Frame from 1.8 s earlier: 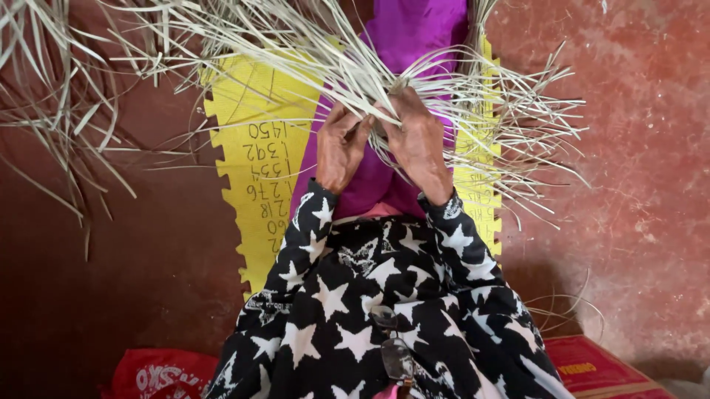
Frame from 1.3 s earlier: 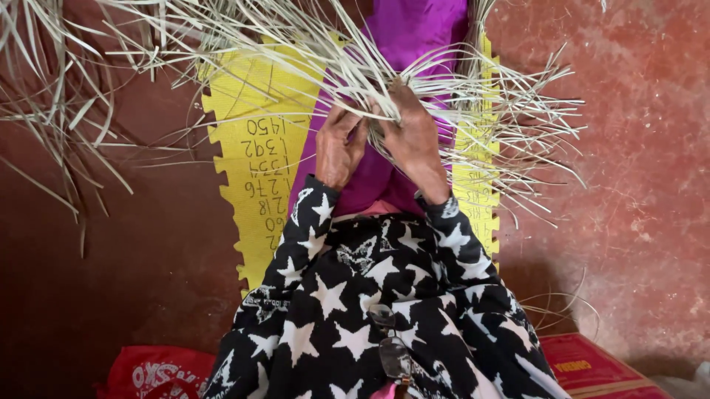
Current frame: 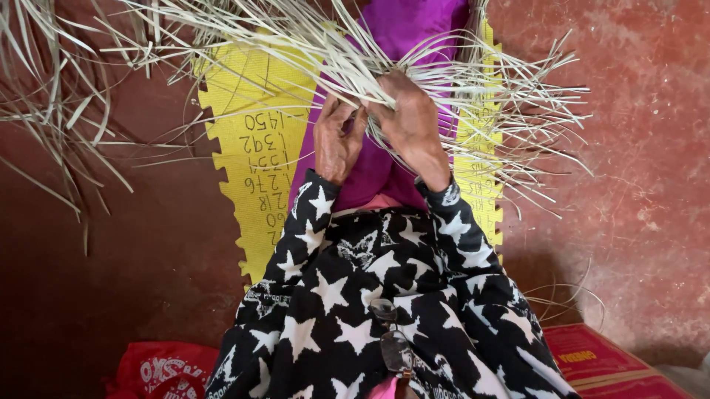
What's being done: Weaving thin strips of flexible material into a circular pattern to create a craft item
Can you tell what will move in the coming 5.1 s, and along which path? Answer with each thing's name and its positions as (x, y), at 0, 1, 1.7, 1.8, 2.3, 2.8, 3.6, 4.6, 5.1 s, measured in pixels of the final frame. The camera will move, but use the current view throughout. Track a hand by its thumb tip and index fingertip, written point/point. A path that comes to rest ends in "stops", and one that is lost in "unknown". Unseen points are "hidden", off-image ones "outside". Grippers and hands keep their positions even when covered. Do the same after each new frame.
left hand: (368, 109)/(368, 95) (370, 101)/(371, 92) (362, 106)/(363, 98) (360, 107)/(366, 93) (371, 108)/(368, 112) (369, 113)/(380, 105) (369, 107)/(374, 88) (372, 101)/(364, 104) (365, 104)/(375, 88)
right hand: (365, 103)/(368, 87) (386, 117)/(387, 118) (376, 133)/(378, 112) (388, 127)/(390, 110) (379, 118)/(380, 123) (374, 108)/(374, 99) (373, 96)/(377, 92) (383, 120)/(378, 121) (380, 136)/(377, 128)

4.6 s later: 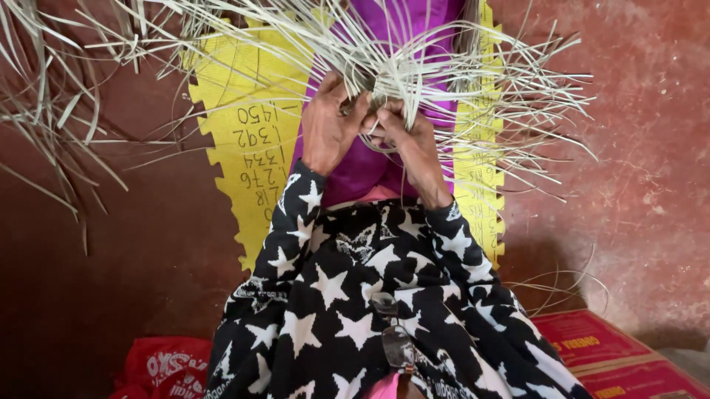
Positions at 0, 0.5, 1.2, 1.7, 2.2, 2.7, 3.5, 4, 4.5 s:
left hand: (367, 93)/(359, 96) (360, 97)/(370, 79) (366, 98)/(358, 106) (363, 99)/(364, 98) (364, 100)/(370, 85) (369, 102)/(373, 85) (365, 102)/(367, 91) (361, 95)/(363, 77) (368, 94)/(344, 111)
right hand: (379, 113)/(373, 114) (376, 130)/(373, 121) (375, 117)/(376, 117) (380, 116)/(384, 103) (369, 129)/(380, 109) (388, 102)/(381, 90) (370, 80)/(377, 75) (389, 102)/(382, 74) (386, 109)/(376, 113)

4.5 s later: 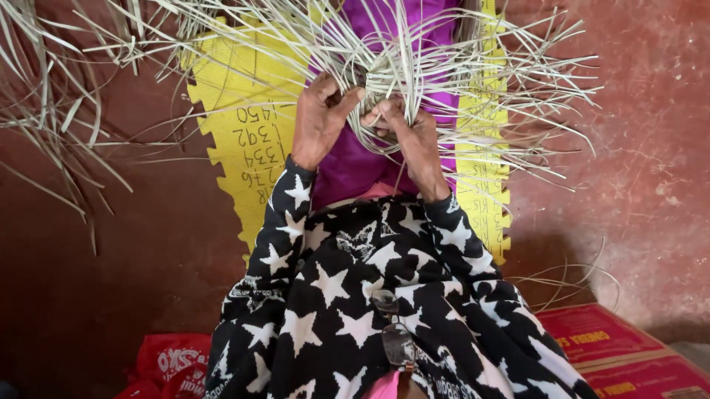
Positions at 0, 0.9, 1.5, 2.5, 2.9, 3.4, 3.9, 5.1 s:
left hand: (363, 90)/(339, 109) (360, 95)/(347, 103) (362, 99)/(370, 88) (360, 101)/(350, 109) (363, 97)/(347, 88) (339, 25)/(341, 10) (293, 38)/(291, 31) (361, 106)/(360, 106)
right hand: (380, 106)/(371, 110) (376, 110)/(380, 94) (361, 115)/(364, 106) (337, 149)/(358, 106) (368, 142)/(363, 108) (373, 131)/(365, 107) (364, 149)/(366, 114) (388, 101)/(390, 87)

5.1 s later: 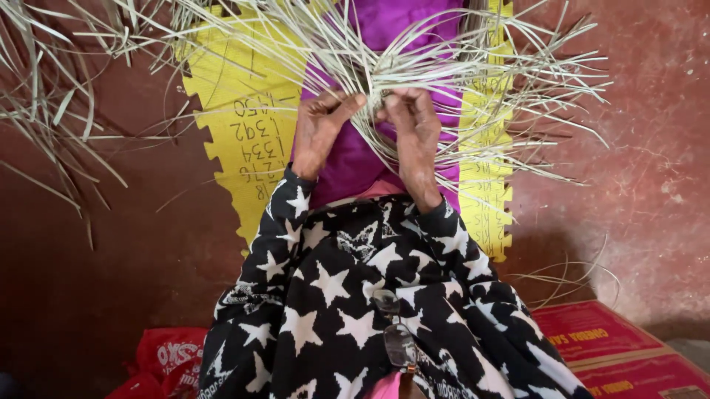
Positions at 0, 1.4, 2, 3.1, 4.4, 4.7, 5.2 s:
round woven straw piece with loose strands: (379, 93) (385, 86) (380, 83) (374, 91) (358, 100) (360, 99) (361, 105)
single pale straw strip: (311, 116) (348, 145) (337, 128) (342, 110) (334, 112) (320, 107) hidden
left hand: (361, 101)/(360, 101) (325, 95)/(330, 91) (327, 140)/(342, 103) (342, 115)/(340, 115) (340, 120)/(341, 114) stops
right hand: (389, 96)/(391, 82) (289, 148)/(299, 140) (360, 116)/(352, 88) (371, 117)/(362, 99) (337, 114)/(327, 104) (327, 109)/(324, 111) (354, 137)/(349, 140)

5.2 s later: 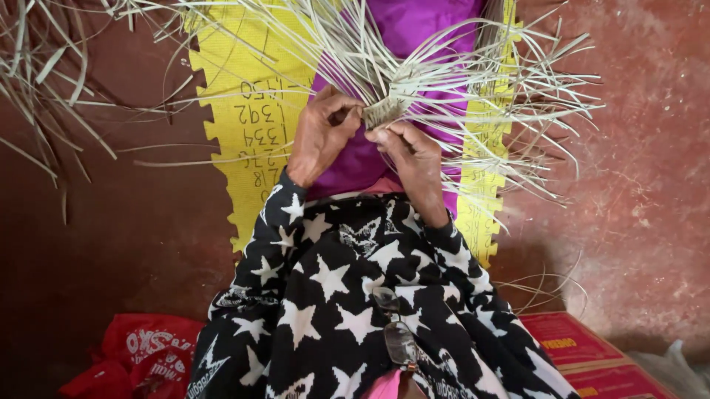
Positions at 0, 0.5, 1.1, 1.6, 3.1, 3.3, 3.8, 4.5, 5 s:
left hand: (358, 113)/(363, 111) (366, 114)/(367, 117) (365, 116)/(367, 117) (371, 119)/(367, 116) (370, 113)/(362, 116) stops
right hand: (378, 133)/(372, 135) (391, 131)/(383, 134) (371, 133)/(379, 131) (371, 119)/(368, 119) (389, 128)/(385, 133) (403, 145)/(397, 155) (378, 126)/(380, 119) (376, 131)/(386, 131) (384, 135)/(384, 123)

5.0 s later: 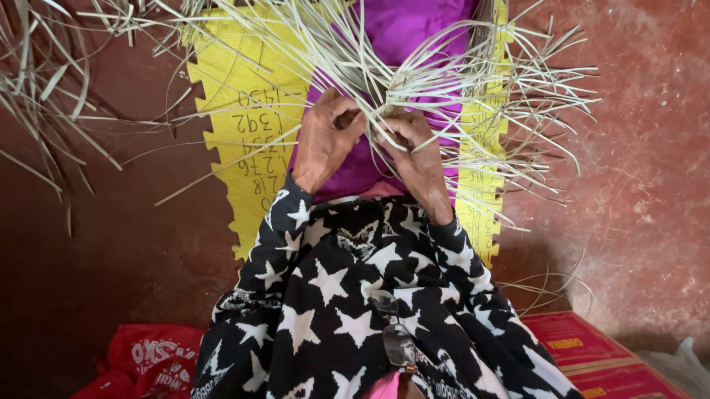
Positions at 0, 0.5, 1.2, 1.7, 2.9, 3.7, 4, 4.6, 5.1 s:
left hand: (363, 114)/(364, 115) (365, 114)/(366, 116) (372, 114)/(360, 117) (366, 110)/(364, 112) (368, 108)/(370, 112) (372, 105)/(378, 106) (382, 111)/(377, 105) (379, 109)/(373, 110) (375, 107)/(374, 110)
right hand: (378, 136)/(378, 124) (366, 132)/(370, 125) (372, 113)/(369, 102) (367, 112)/(364, 103) (378, 130)/(379, 121) (382, 122)/(377, 111) (381, 107)/(375, 100) (378, 106)/(376, 96) (375, 114)/(378, 107)

